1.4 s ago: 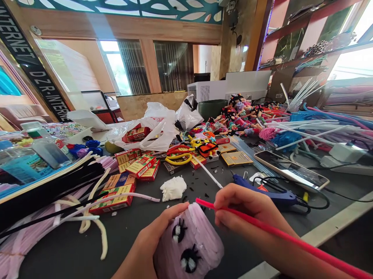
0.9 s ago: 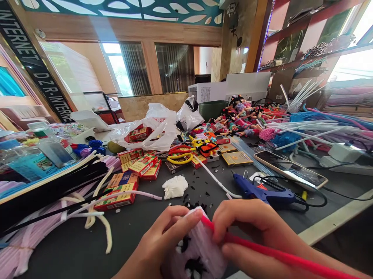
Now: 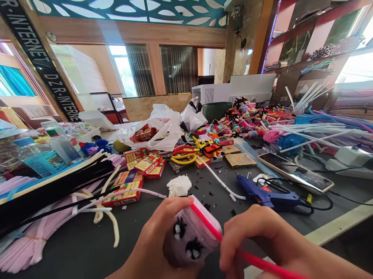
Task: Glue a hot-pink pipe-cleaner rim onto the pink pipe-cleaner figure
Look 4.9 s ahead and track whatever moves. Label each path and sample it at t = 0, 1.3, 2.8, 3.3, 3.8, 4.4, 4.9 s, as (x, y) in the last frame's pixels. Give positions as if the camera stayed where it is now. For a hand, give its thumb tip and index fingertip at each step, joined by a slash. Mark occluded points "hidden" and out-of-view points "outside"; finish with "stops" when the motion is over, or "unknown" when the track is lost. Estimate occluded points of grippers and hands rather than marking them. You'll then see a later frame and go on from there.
pale pink pipe-cleaner figure with eyes: (191, 234) (193, 230) (166, 215) (146, 192) (145, 190) (150, 193) (163, 197)
hot-pink pipe cleaner: (256, 262) (263, 189) (259, 169) (270, 165) (263, 190) (258, 209) (283, 178)
left hand: (190, 256)/(195, 204) (186, 252)/(193, 211) (168, 210)/(159, 185) (143, 189)/(153, 176) (142, 187)/(151, 172) (150, 188)/(154, 175) (170, 196)/(159, 174)
right hand: outside/(230, 270) (272, 176)/(266, 199) (247, 176)/(248, 189) (252, 173)/(262, 199) unknown

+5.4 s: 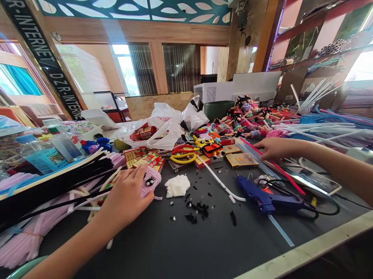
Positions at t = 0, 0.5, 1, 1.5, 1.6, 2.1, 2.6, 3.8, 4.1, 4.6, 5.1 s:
pale pink pipe-cleaner figure with eyes: (149, 181) (151, 183) (149, 188) (147, 193) stops
hot-pink pipe cleaner: (274, 165) (260, 178) stops
white pipe cleaner: (219, 181) (219, 181) (219, 181) (216, 176) (211, 168) (201, 151) (200, 156) (208, 168) (213, 161) (207, 170) (207, 170)
small pale pink pipe-cleaner offcut: (232, 199) (232, 199) (232, 199) (232, 199) (232, 199) (232, 199) (232, 199) (225, 199) (225, 208) (225, 223) (225, 223)
left hand: (152, 187)/(151, 167) (159, 180)/(158, 165) (203, 165)/(206, 159) (201, 154)/(203, 150) (196, 148)/(198, 144) (187, 139)/(189, 135) (184, 140)/(185, 134) (197, 146)/(199, 141) (197, 147)/(198, 142) (195, 154)/(195, 149) (172, 195)/(182, 190)
right hand: (249, 143)/(253, 146) (230, 152)/(233, 151) (204, 170)/(204, 165) (205, 174)/(209, 174) (208, 177)/(212, 179) (222, 187)/(232, 192) (220, 167)/(221, 164) (227, 200)/(228, 197) (247, 246)/(232, 239) (217, 199)/(213, 201) (205, 191)/(195, 192)

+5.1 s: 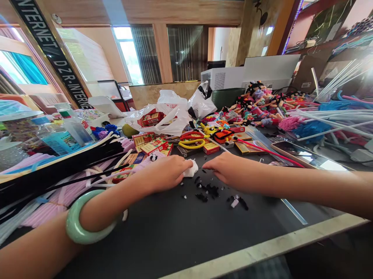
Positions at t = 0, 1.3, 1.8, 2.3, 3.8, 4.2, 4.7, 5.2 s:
crumpled white tissue: (190, 168) (178, 154) (182, 156) (184, 161) (181, 157) (181, 157) (187, 156) (190, 155)
left hand: (182, 176)/(191, 172) (177, 153)/(174, 153) (182, 158)/(178, 158) (187, 166)/(184, 163) (179, 159)/(177, 157) (180, 159)/(178, 158) (184, 148)/(183, 151) (182, 143)/(184, 145)
right hand: (214, 173)/(203, 174) (181, 178)/(180, 174) (204, 198)/(193, 208) (205, 184)/(195, 180) (195, 185)/(188, 190) (189, 177)/(184, 179) (187, 149)/(185, 148) (191, 139)/(183, 142)

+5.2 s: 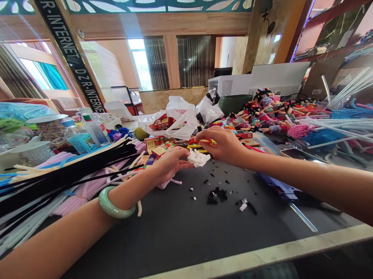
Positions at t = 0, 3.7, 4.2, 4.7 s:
crumpled white tissue: (198, 158) (196, 171) stops
white plastic bag with red print: (174, 122) (176, 122) (171, 124) (171, 114)
bunch of small red cartons: (163, 122) (173, 121) (168, 126) (169, 125)
left hand: (193, 147)/(194, 149) (163, 99)/(164, 101) unknown
right hand: (202, 143)/(194, 146) (185, 109)/(186, 109) (180, 109)/(180, 110) (178, 96)/(177, 92)

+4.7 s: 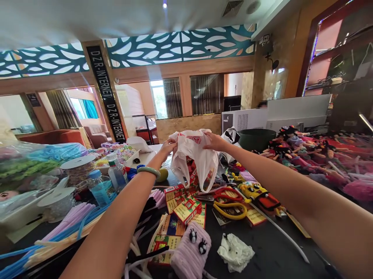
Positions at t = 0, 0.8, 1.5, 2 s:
white plastic bag with red print: (194, 157) (195, 140) (197, 132) (196, 112)
left hand: (177, 139)/(177, 138) (172, 124)/(172, 124) (175, 116)/(175, 116) (170, 101)/(171, 102)
right hand: (201, 141)/(200, 136) (204, 133)/(203, 123) (204, 126)/(202, 117) (211, 105)/(205, 92)

